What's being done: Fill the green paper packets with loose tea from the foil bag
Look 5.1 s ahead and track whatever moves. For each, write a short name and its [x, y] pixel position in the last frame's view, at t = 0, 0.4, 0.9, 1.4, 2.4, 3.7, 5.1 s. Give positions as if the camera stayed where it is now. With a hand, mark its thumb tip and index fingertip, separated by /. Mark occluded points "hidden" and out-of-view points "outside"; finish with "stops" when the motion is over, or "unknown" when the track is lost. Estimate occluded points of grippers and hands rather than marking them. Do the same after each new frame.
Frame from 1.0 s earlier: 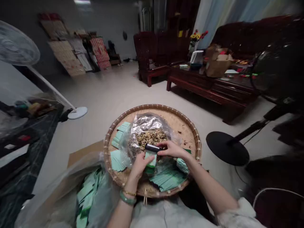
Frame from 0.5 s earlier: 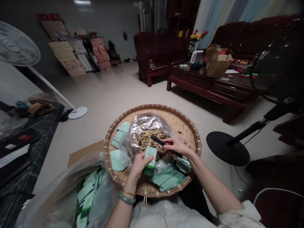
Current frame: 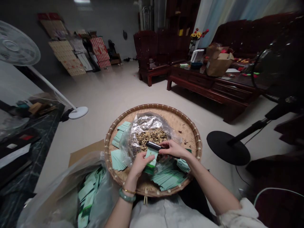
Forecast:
black handheld heat sealer: [158, 148] [164, 139] [168, 144] stops
left hand: [156, 157]/[155, 158] [155, 156]/[153, 151] [160, 161]/[158, 158] [106, 169]/[123, 156] [155, 160]/[154, 155] [151, 158]/[153, 155] [142, 153]/[143, 148]
right hand: [159, 151]/[156, 149] [164, 144]/[164, 137] [151, 149]/[155, 153] [148, 178]/[147, 174] [156, 154]/[152, 148] [157, 151]/[153, 144] [156, 154]/[154, 160]

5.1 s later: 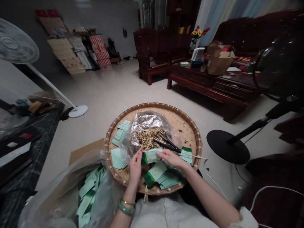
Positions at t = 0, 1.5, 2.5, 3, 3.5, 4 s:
green paper tea packet: [152, 156] [141, 156] [148, 147] [146, 147] [140, 149] [144, 147]
left hand: [141, 152]/[143, 147] [144, 159]/[140, 151] [151, 150]/[147, 141] [150, 149]/[145, 141] [143, 149]/[137, 142] [148, 149]/[143, 141]
right hand: [156, 153]/[154, 159] [149, 146]/[145, 143] [156, 141]/[148, 138] [152, 133]/[149, 133] [151, 149]/[149, 149] [150, 139]/[147, 137]

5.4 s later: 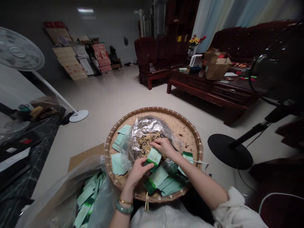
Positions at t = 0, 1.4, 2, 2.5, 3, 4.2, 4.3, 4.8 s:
black handheld heat sealer: [171, 143] [159, 146] [162, 146] [159, 144] [163, 145] [161, 142] [168, 147] [168, 147]
green paper tea packet: [153, 159] [153, 157] [152, 156] [152, 155] [152, 156] [111, 180] [93, 210] hidden
left hand: [155, 165]/[155, 164] [156, 166]/[154, 163] [155, 165]/[153, 162] [155, 164]/[153, 162] [153, 165]/[152, 162] [135, 158]/[133, 152] [133, 156]/[131, 148] [153, 166]/[153, 158]
right hand: [149, 143]/[158, 150] [161, 149]/[158, 145] [162, 149]/[159, 145] [161, 148]/[159, 145] [164, 147]/[161, 143] [155, 150]/[155, 153] [159, 171]/[158, 164] [165, 170]/[163, 169]

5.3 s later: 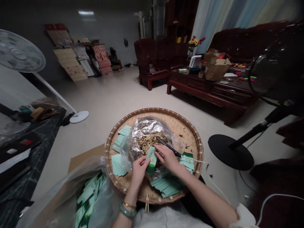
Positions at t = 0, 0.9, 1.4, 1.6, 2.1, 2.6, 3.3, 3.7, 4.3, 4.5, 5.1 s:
green paper tea packet: [152, 160] [149, 158] [151, 162] [150, 161] [145, 162] [141, 163] [140, 163] [141, 157] [144, 155] [144, 156] [139, 158]
left hand: [151, 160]/[151, 156] [149, 160]/[149, 159] [144, 159]/[148, 156] [148, 165]/[142, 154] [144, 166]/[144, 157] [142, 167]/[140, 158] [142, 166]/[139, 158] [143, 160]/[139, 152] [146, 157]/[144, 149] [146, 157]/[144, 150] [141, 159]/[136, 152]
right hand: [156, 152]/[151, 146] [155, 155]/[159, 159] [154, 158]/[149, 163] [154, 156]/[151, 165] [159, 148]/[153, 152] [147, 157]/[142, 142] [146, 151]/[143, 147] [151, 144]/[148, 142] [151, 148]/[146, 149] [152, 147]/[146, 149] [155, 152]/[152, 153]

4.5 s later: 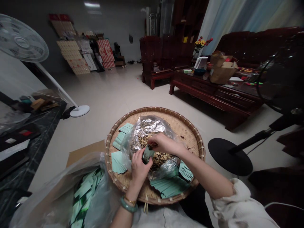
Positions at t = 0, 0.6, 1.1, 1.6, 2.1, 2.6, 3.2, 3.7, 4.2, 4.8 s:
left hand: [148, 157]/[146, 149] [144, 159]/[138, 151] [144, 159]/[139, 151] [146, 159]/[141, 151] [149, 158]/[146, 150] [149, 158]/[147, 150] [150, 158]/[146, 150] [150, 160]/[146, 152] [154, 164]/[150, 153] [156, 164]/[154, 159]
right hand: [155, 147]/[149, 148] [157, 152]/[154, 152] [155, 168]/[152, 165] [156, 153]/[155, 151] [156, 149]/[153, 147] [159, 149]/[155, 151] [151, 150]/[148, 148] [152, 159]/[151, 159] [159, 153]/[155, 153] [158, 154]/[151, 153]

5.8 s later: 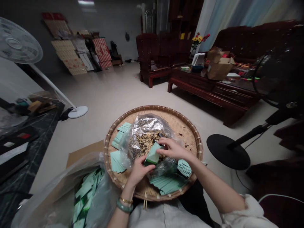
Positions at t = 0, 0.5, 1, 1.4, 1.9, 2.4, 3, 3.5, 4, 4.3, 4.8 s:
black handheld heat sealer: [162, 137] [162, 137] [162, 137] [162, 137] [164, 140] [163, 140] [157, 148] [158, 146] [163, 143] [159, 146] [158, 145]
green paper tea packet: [152, 155] [153, 158] [154, 159] [152, 157] [151, 157] [150, 158] [153, 162] [153, 157] stops
left hand: [155, 166]/[154, 160] [155, 168]/[154, 161] [156, 170]/[154, 162] [155, 167]/[152, 159] [152, 155]/[153, 153] [154, 160]/[153, 155] [157, 163]/[157, 157] [152, 166]/[153, 162] [152, 165]/[153, 162] [153, 165]/[154, 161] [152, 164]/[153, 160]
right hand: [155, 151]/[159, 152] [152, 147]/[161, 152] [150, 143]/[161, 148] [153, 143]/[157, 148] [162, 144]/[163, 138] [165, 145]/[163, 138] [159, 152]/[156, 149] [160, 149]/[157, 145] [163, 145]/[161, 144] [160, 150]/[159, 146] [160, 150]/[159, 148]

